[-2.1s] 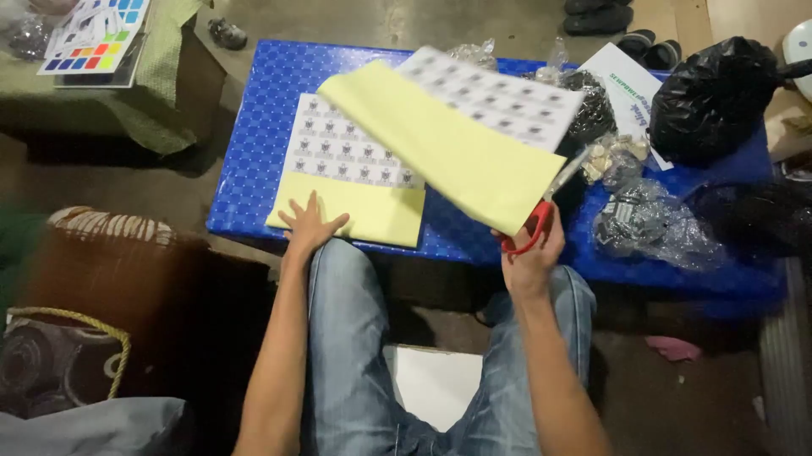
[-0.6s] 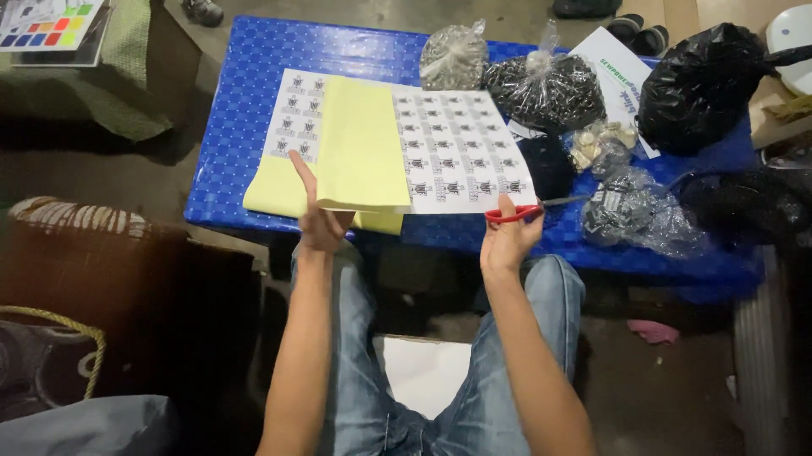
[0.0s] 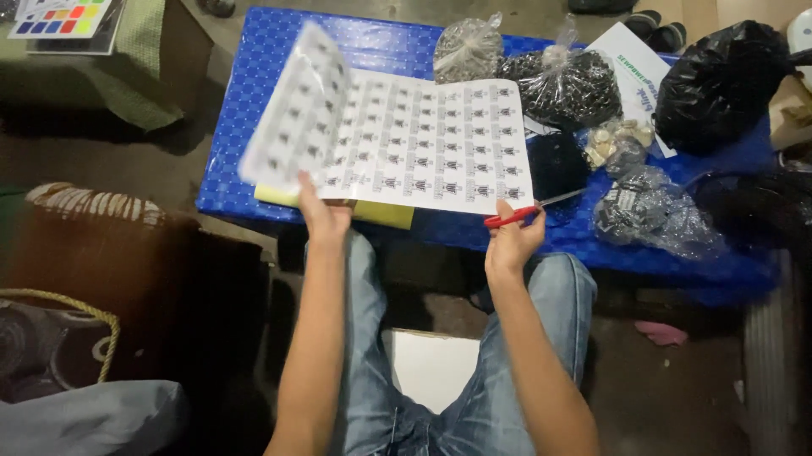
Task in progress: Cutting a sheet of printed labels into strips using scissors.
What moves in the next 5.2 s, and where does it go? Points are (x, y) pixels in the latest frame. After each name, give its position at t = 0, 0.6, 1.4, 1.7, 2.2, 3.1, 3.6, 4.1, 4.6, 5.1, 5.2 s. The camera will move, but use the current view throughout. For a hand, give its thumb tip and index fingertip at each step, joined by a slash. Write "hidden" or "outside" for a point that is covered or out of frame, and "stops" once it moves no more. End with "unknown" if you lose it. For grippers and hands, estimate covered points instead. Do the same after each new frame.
printed label sheet with yellow backing: (387, 137) (426, 142) (403, 133) (407, 145) (417, 150) (416, 152) (421, 145) (426, 149) (450, 115) (436, 115) (426, 129)
red-handled scissors: (530, 210) (514, 217) (462, 268) (455, 248) (461, 241) (465, 239) (470, 237) (475, 235) (486, 208) (475, 219) (474, 222)
left hand: (306, 168)/(321, 172) (371, 184)/(422, 171) (440, 181)/(432, 186) (441, 187)/(428, 190) (450, 200)/(447, 211) (459, 196)/(451, 207) (462, 199)/(459, 215) (461, 200)/(463, 213) (470, 179)/(466, 177) (468, 188)/(464, 186) (469, 193)/(463, 194)
right hand: (496, 197)/(534, 195) (480, 206)/(513, 204) (445, 271)/(453, 260) (439, 245)/(436, 238) (447, 235)/(440, 250) (451, 230)/(447, 255) (459, 231)/(449, 239) (462, 231)/(452, 242) (474, 204)/(465, 217) (460, 215)/(459, 237) (463, 219)/(458, 240)

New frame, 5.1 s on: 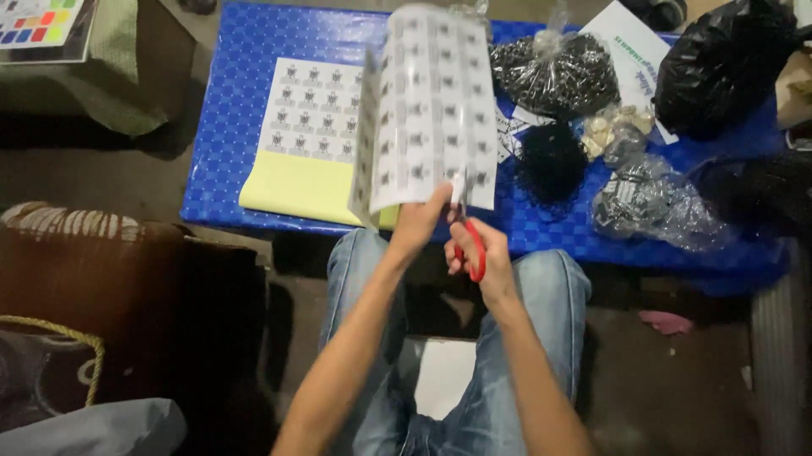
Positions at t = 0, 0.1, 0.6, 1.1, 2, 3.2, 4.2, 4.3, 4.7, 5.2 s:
printed label sheet with yellow backing: (421, 111) (412, 127) (420, 127) (382, 54) (396, 152) (428, 130) (433, 134) stops
red-handled scissors: (466, 225) (465, 227) (475, 228) (487, 222) (519, 222) (462, 243) (469, 238) stops
left hand: (459, 189)/(455, 186) (460, 193)/(454, 193) (461, 194)/(452, 192) (395, 55)/(406, 101) (446, 182)/(435, 172) (446, 185)/(447, 195) (461, 204)/(464, 209) (457, 197)/(462, 209) (456, 187)/(457, 205) (458, 190)/(452, 184)
right hand: (449, 222)/(449, 245) (453, 225)/(449, 247) (461, 227)/(452, 228) (474, 223)/(470, 214) (497, 211)/(503, 209) (441, 248)/(442, 242) (452, 236)/(451, 260) (451, 236)/(451, 260) (449, 236)/(450, 256) (449, 234)/(449, 244)

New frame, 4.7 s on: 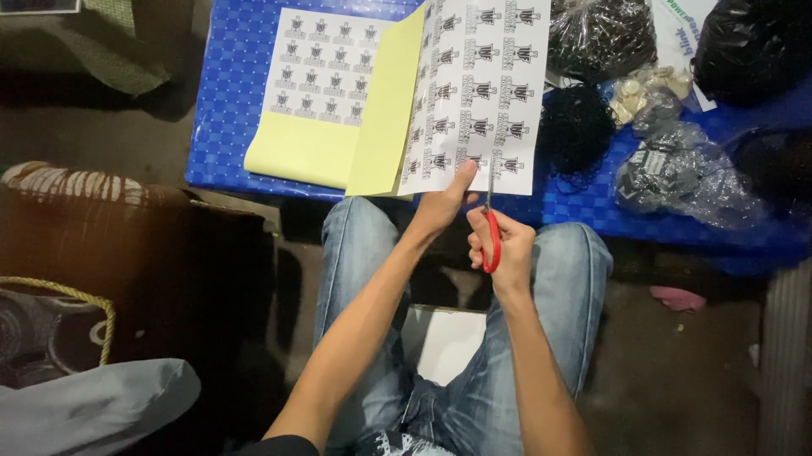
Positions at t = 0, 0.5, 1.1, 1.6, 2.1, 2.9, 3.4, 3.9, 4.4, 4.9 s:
printed label sheet with yellow backing: (454, 99) (456, 100) (458, 102) (460, 104) (460, 104) (464, 105) (470, 107) (469, 109) (470, 102) (471, 98)
red-handled scissors: (490, 210) (490, 207) (494, 205) (493, 204) (495, 201) (500, 195) (507, 190) (505, 190) (506, 185) (508, 181)
left hand: (478, 156)/(477, 175) (480, 160)/(471, 154) (483, 168)/(475, 158) (488, 169)/(480, 156) (485, 172)/(478, 158) (490, 174)/(485, 164) (487, 181)/(492, 198) (470, 149)/(464, 149) (470, 164)/(468, 154) (470, 170)/(462, 156)
right hand: (467, 209)/(467, 230) (468, 206)/(467, 218) (472, 202)/(471, 231) (471, 199)/(473, 233) (470, 196)/(475, 223) (478, 190)/(481, 221) (487, 184)/(491, 223) (481, 185)/(486, 221) (481, 174)/(486, 212) (482, 167)/(488, 199)

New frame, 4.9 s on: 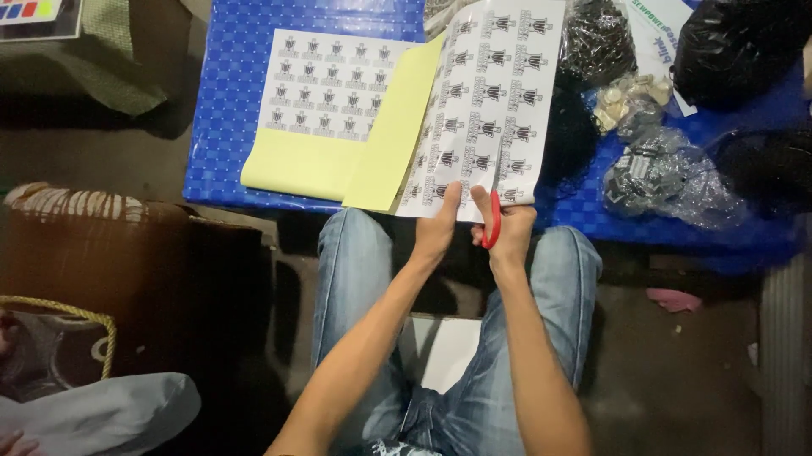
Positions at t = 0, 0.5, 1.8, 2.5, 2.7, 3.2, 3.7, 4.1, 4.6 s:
printed label sheet with yellow backing: (457, 111) (456, 116) (455, 119) (457, 121) (456, 123) (456, 126) (456, 128) stops
red-handled scissors: (495, 190) (497, 188) (499, 182) (500, 179) (500, 180) (503, 174) (505, 171) (506, 168) (511, 164)
left hand: (459, 180)/(451, 167) (457, 182)/(455, 170) (459, 186)/(454, 178) (462, 187)/(459, 177) (460, 189)/(457, 178) (463, 189)/(460, 180) (463, 192)/(456, 180) (464, 191)/(460, 181) (465, 197)/(462, 189)
right hand: (470, 178)/(477, 208) (470, 172)/(477, 198) (465, 172)/(498, 159) (468, 168)/(491, 161) (467, 169)/(492, 162) (473, 159)/(490, 162) (471, 158)/(486, 169) (471, 153)/(486, 166) (471, 150)/(486, 164)

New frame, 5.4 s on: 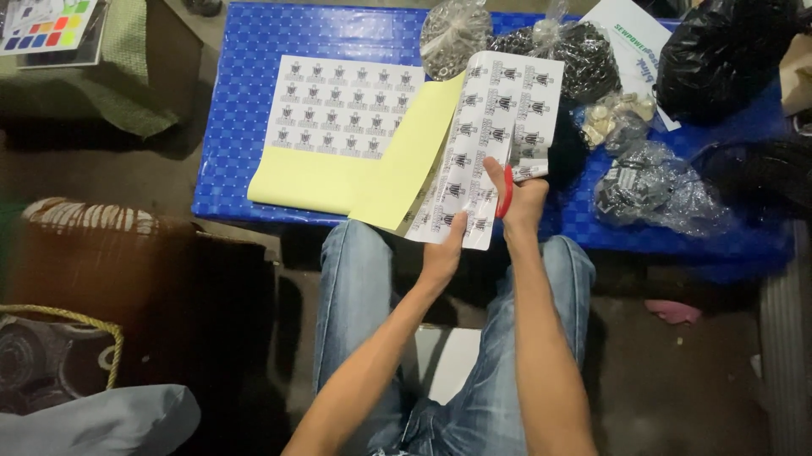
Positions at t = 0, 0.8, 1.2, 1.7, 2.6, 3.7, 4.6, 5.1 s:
red-handled scissors: (509, 166) (510, 159) (513, 156) (518, 150) (524, 144) (523, 138) (523, 132) (526, 129)
left hand: (465, 205)/(463, 199) (464, 209)/(465, 207) (468, 209)/(469, 208) (469, 212)/(469, 210) (471, 215)/(469, 214) (469, 219)/(469, 220) stops
right hand: (474, 151)/(487, 169) (476, 149)/(493, 158) (480, 146)/(500, 149) (484, 139)/(502, 141) (492, 129)/(511, 131) (493, 123)/(515, 123) stops

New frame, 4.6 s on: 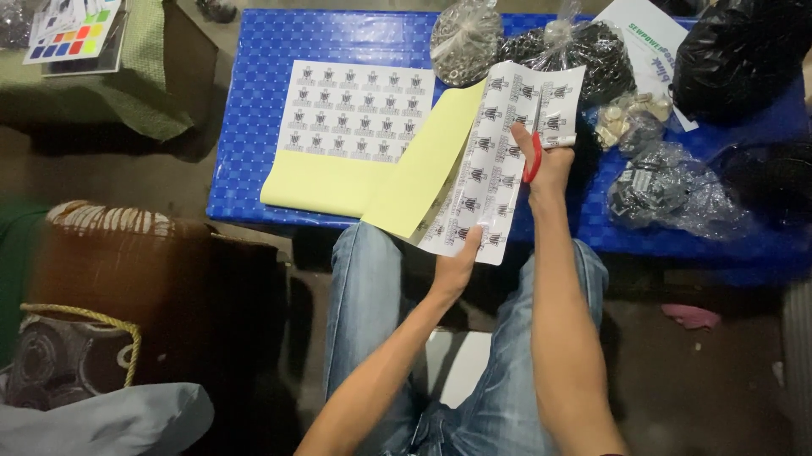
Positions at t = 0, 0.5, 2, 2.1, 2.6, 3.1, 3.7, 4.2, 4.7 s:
printed label sheet with yellow backing: (467, 158) (468, 158) (461, 159) (461, 161) (460, 162) (461, 163) (462, 162) (451, 144) (452, 112)
red-handled scissors: (534, 132) (538, 129) (538, 120) (540, 117) (543, 113) (544, 114) (553, 121) (520, 169) (533, 161)
left hand: (482, 217)/(480, 219) (484, 222)/(479, 221) (484, 224)/(479, 219) (481, 226)/(477, 220) (484, 226)/(479, 220) (485, 222)/(480, 217) (485, 219)/(476, 211) (481, 199)/(468, 185) (354, 174)/(378, 156)
right hand: (503, 123)/(525, 122) (502, 118)/(524, 119) (505, 110)/(528, 115) (510, 109)/(529, 119) (512, 106)/(534, 115) (513, 107)/(534, 116) (527, 102)/(525, 120) (477, 186)/(493, 168) (497, 181)/(512, 149)

